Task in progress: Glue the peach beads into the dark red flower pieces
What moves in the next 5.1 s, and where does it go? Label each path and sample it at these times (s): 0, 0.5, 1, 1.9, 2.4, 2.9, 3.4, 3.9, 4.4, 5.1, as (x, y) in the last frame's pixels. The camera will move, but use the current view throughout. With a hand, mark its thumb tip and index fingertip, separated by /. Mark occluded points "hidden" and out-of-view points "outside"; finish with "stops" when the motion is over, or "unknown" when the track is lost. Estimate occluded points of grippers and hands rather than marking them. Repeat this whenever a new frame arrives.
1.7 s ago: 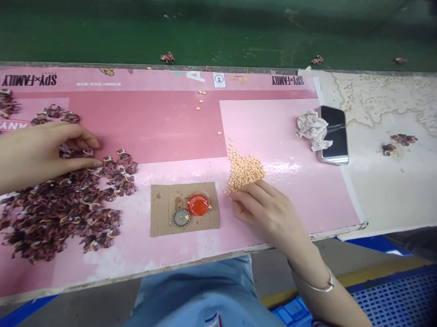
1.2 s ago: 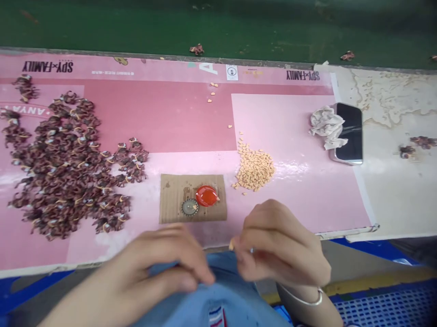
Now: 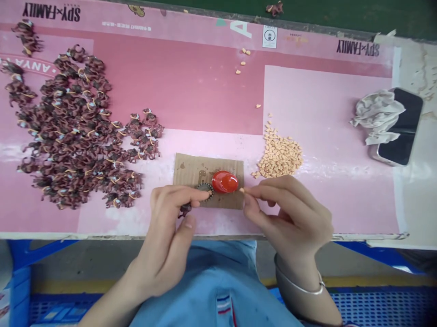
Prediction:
dark red flower piece: (184, 210) (195, 204) (212, 226) (213, 231) (217, 200) outside outside stops
dark red flower piece: hidden hidden hidden hidden hidden hidden hidden (140, 125) (208, 236) (199, 227)
peach bead: (242, 190) (236, 185) (225, 222) (219, 228) (223, 202) hidden hidden hidden hidden hidden
peach bead: hidden hidden hidden hidden hidden hidden hidden (265, 181) (222, 247) (218, 234)
left hand: (184, 208)/(206, 197) (195, 210)/(203, 195) (207, 217)/(209, 212) (211, 223)/(208, 219) (204, 197)/(217, 193) outside (143, 110)/(151, 113) (144, 129)/(138, 127) (229, 244)/(222, 253) (226, 234)/(207, 240)
right hand: (246, 192)/(243, 200) (243, 188)/(236, 197) (233, 208)/(230, 226) (229, 226)/(220, 228) (257, 207)/(238, 196) (309, 189)/(295, 189) (296, 185)/(291, 182) (271, 183)/(268, 187) (231, 229)/(226, 248) (231, 236)/(219, 235)

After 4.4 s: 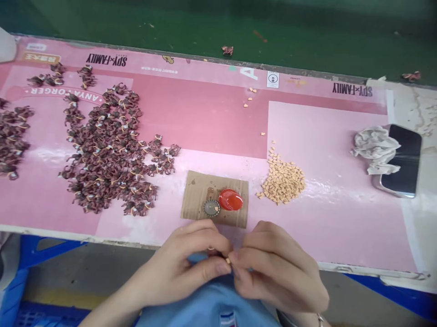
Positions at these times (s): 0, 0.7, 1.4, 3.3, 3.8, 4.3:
dark red flower piece: (213, 252) (205, 241) (207, 229) hidden (215, 47) (215, 47)
peach bead: (228, 261) (225, 248) (247, 204) hidden hidden hidden
left hand: (235, 258)/(227, 267) (232, 248)/(214, 254) (205, 229)/(221, 221) unknown
right hand: (237, 244)/(232, 262) (237, 251)/(225, 249) (252, 208)/(246, 213) (270, 202)/(269, 200) (272, 212)/(268, 211) (267, 212)/(262, 213)

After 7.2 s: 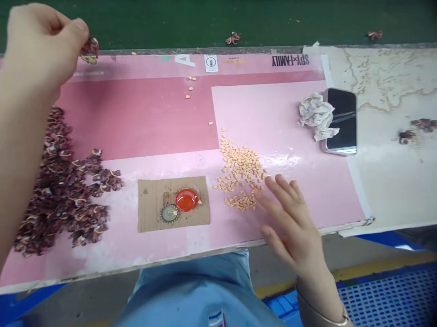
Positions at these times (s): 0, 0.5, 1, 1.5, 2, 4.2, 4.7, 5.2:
dark red flower piece: hidden hidden hidden (103, 195) (101, 229) hidden (108, 33) (102, 40)
peach bead: hidden hidden (252, 210) (217, 221) (206, 213) hidden hidden hidden
peach bead: hidden hidden hidden hidden hidden hidden (254, 191) (199, 251)
right hand: (256, 224)/(249, 196) (259, 206)/(256, 205) (255, 212)/(253, 213) (225, 216)/(220, 227) (212, 208)/(207, 217) (270, 204)/(263, 199) (264, 195)/(253, 197) (209, 242)/(205, 252)

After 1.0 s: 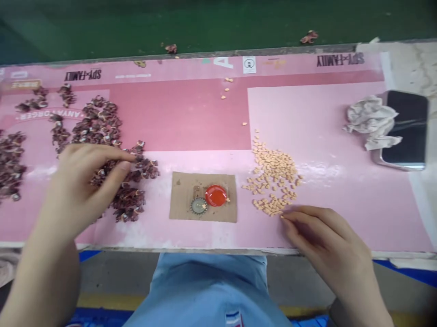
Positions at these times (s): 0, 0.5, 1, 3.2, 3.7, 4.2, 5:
dark red flower piece: hidden (148, 179) (155, 206) hidden (159, 38) (171, 43) (171, 43)
peach bead: (282, 215) (248, 219) (236, 209) hidden hidden hidden hidden
peach bead: hidden hidden hidden hidden (285, 196) (234, 242) (210, 246)
left hand: (123, 166)/(130, 160) (150, 176)/(152, 173) (159, 204)/(165, 204) unknown
right hand: (286, 218)/(283, 218) (256, 215)/(252, 225) (242, 206)/(239, 213) (303, 212)/(297, 204) (297, 201)/(283, 202) (247, 236)/(239, 245) (212, 239)/(212, 252)

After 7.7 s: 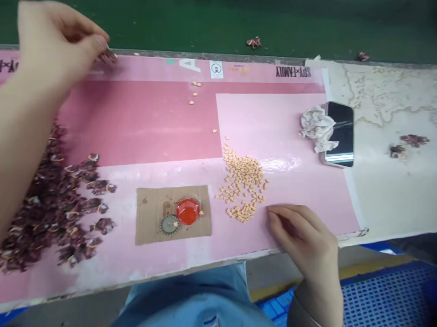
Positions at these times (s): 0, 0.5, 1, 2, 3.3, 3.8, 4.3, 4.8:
dark red flower piece: (107, 56) (138, 34) stops
dark red flower piece: hidden hidden hidden (119, 242) (181, 259) (162, 179) (129, 35) (129, 35)
peach bead: hidden (261, 198) (259, 200) (196, 218) (170, 263) hidden hidden hidden
peach bead: hidden hidden hidden hidden hidden hidden (259, 188) (187, 286)
right hand: (275, 210)/(270, 210) (268, 202)/(263, 203) (261, 204)/(259, 204) (207, 213)/(199, 225) (211, 255)/(188, 251) (268, 199)/(265, 196) (264, 196)/(260, 198) (188, 274)/(187, 293)

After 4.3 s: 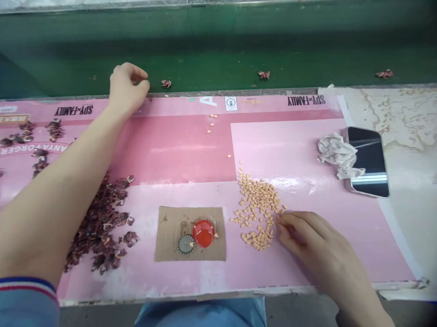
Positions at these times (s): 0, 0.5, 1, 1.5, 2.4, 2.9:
peach bead: (278, 214) (205, 311) (187, 314) (184, 300) (182, 303) (211, 241)
left hand: (151, 70)/(144, 78) (204, 295)/(205, 311) (182, 305)/(184, 321) (175, 292)/(182, 305) (170, 298)/(179, 297) (132, 242)/(138, 226)
right hand: (284, 224)/(279, 225) (206, 299)/(204, 319) (193, 307)/(186, 322) (192, 291)/(184, 305) (193, 286)/(186, 310) (218, 240)/(211, 252)

